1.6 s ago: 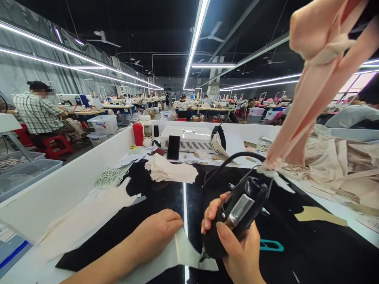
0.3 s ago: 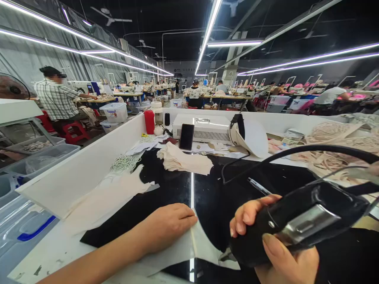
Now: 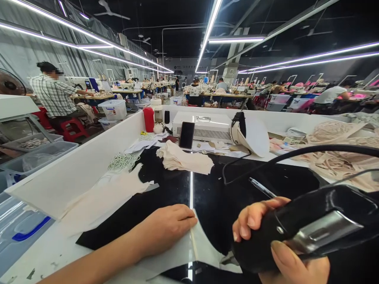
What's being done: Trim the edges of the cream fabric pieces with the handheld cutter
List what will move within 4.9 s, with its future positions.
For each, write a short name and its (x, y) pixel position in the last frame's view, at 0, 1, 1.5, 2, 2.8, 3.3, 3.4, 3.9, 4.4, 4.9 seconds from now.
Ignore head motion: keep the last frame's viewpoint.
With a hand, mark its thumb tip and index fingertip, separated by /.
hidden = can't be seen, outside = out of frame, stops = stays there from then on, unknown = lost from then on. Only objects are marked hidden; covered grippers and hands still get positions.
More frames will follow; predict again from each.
black handheld cutter: (308, 230) (246, 178) (257, 183) (268, 185) (256, 191) (267, 197) (263, 196) (308, 222) (309, 223) (297, 214)
cream fabric piece: (181, 251) (186, 251) (185, 252) (184, 252) (185, 251) (185, 252) (184, 252) (163, 227) (163, 227) (164, 231)
left hand: (188, 223)/(198, 224) (190, 225)/(199, 224) (189, 228)/(198, 229) (191, 229)/(200, 230) (191, 240)/(201, 244) (191, 241)/(202, 243) (190, 240)/(201, 243) (200, 249)/(209, 252) (200, 254)/(209, 252) (203, 259)/(214, 257)
right hand: (271, 230)/(270, 204) (217, 177)/(229, 169) (226, 183)/(237, 173) (232, 184)/(243, 173) (224, 190)/(238, 181) (231, 197)/(244, 185) (232, 196)/(245, 187) (259, 220)/(268, 201) (259, 223)/(268, 203) (247, 211)/(259, 196)

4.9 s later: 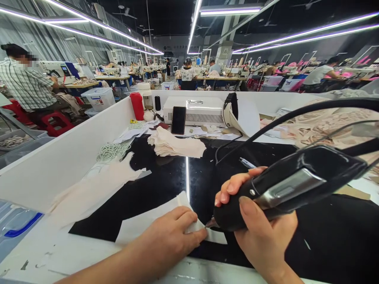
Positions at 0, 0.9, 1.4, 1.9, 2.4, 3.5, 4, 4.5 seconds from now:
black handheld cutter: (287, 188) (260, 176) (280, 159) (302, 154) stops
cream fabric piece: (159, 216) (158, 220) (173, 231) (164, 227) (176, 237) (165, 196) (180, 143) (179, 148)
left hand: (197, 237)/(207, 234) (202, 247)/(210, 237) (180, 201)/(178, 199) (181, 189)/(168, 190) (188, 201)/(179, 194) (169, 157)/(162, 170) unknown
right hand: (238, 190)/(251, 175) (223, 179)/(236, 166) (244, 170)/(257, 162) (242, 225)/(239, 229) (199, 209)/(185, 207) (166, 189)/(168, 187) (198, 140)/(196, 144) (195, 142)/(195, 140)

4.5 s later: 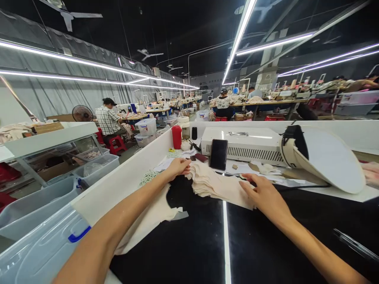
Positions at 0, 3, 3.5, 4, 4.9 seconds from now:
cream fabric piece: hidden (217, 279) (216, 282) (204, 274) (203, 276)
right hand: (241, 182)/(240, 177) (250, 243)/(241, 236) unknown

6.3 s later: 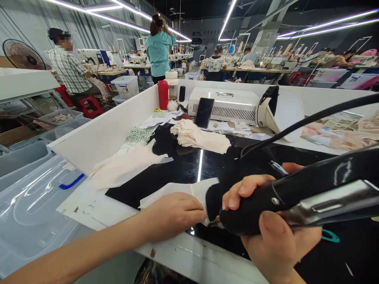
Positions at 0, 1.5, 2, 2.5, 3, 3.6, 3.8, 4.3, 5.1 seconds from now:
black handheld cutter: (311, 197) (311, 196) (312, 189) (308, 188) (308, 188) (326, 166) (313, 167) (292, 169) (298, 171)
cream fabric piece: (182, 194) (180, 196) (180, 194) (179, 194) (180, 194) (177, 203) (164, 200) (159, 202) (158, 202)
left hand: (199, 217)/(207, 222) (203, 230)/(205, 216) (204, 231)/(206, 217) (204, 230)/(206, 217) (204, 229)/(206, 217) (201, 246)/(210, 237) (214, 222)/(217, 219) (216, 214)/(219, 210) (217, 214)/(219, 210)
right hand: (260, 204)/(288, 166) (262, 199)/(290, 163) (256, 195)/(284, 162) (250, 189)/(281, 161) (246, 189)/(278, 161) (281, 165)/(314, 157) (272, 165)/(298, 163) (262, 165)/(293, 167) (264, 170)/(290, 165)

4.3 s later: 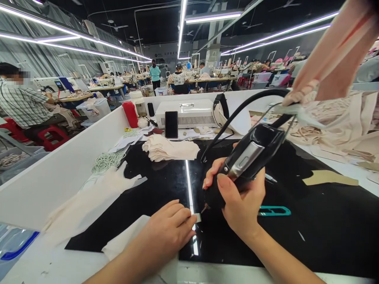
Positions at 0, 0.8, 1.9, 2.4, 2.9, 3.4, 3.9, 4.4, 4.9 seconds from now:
black handheld cutter: (244, 163) (246, 165) (249, 171) (251, 173) (250, 169) (230, 169) (241, 169) (237, 178) (248, 178)
left hand: (196, 227)/(199, 221) (196, 227)/(199, 221) (184, 231)/(190, 229) (180, 233)/(188, 231) (180, 231)/(189, 230) (183, 231)/(191, 230) (180, 230)/(190, 231) stops
right hand: (212, 171)/(233, 167) (213, 175)/(230, 166) (214, 180)/(233, 166) (217, 181)/(236, 165) (216, 179)/(235, 169) (200, 179)/(216, 168) (210, 178)/(227, 167) (206, 189)/(221, 179) (217, 187)/(235, 158)

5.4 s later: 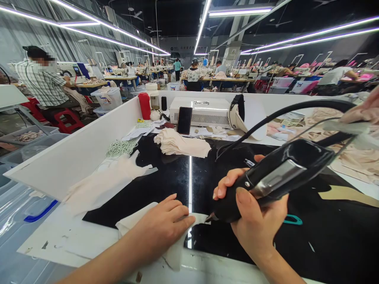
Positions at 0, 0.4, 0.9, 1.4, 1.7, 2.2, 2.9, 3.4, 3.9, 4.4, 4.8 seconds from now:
black handheld cutter: (274, 178) (282, 188) (295, 199) (294, 202) (279, 187) (242, 176) (246, 182) (249, 187) (236, 178) (228, 176) (224, 170)
cream fabric piece: (147, 216) (149, 214) (151, 214) (156, 215) stops
left hand: (184, 222)/(195, 222) (173, 224)/(191, 216) (174, 225)/(187, 226) (199, 250)/(196, 225) (202, 255)/(196, 224) (200, 254)/(197, 225) (192, 255)/(195, 234) (189, 258)/(190, 234) (187, 260)/(190, 236) (185, 257)/(190, 237) (167, 232)/(178, 232)
right hand: (234, 185)/(257, 159) (237, 192)/(266, 166) (236, 200)/(265, 188) (234, 204)/(262, 197) (229, 189)/(253, 182) (210, 180)/(229, 179) (205, 187)/(230, 180) (211, 193)/(233, 178) (200, 184)/(221, 178) (198, 182)/(216, 177) (199, 171)/(214, 167)

